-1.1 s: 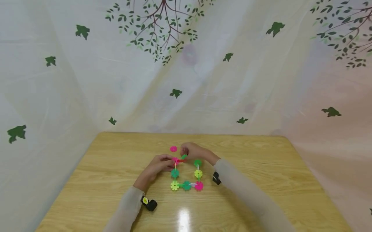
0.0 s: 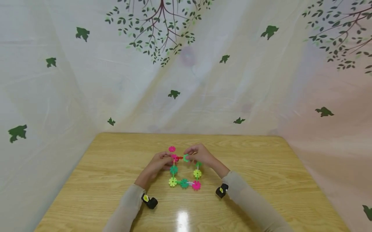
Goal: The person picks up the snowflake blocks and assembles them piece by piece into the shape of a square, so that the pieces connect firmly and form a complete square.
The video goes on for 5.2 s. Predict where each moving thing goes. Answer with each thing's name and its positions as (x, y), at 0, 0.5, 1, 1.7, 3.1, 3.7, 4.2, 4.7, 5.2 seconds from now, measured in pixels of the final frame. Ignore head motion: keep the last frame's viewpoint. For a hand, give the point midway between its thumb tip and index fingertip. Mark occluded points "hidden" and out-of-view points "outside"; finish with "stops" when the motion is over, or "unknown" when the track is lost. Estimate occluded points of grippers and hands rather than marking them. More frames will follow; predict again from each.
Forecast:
pink snowflake block: (172, 149) (172, 149) (172, 149) (172, 149) (191, 156) stops
left hand: (175, 158) (175, 157) (179, 159) (178, 161) (184, 158) stops
right hand: (186, 156) (184, 155) (185, 157) (175, 146) (192, 157) (193, 158) (193, 158) (198, 153) (198, 155)

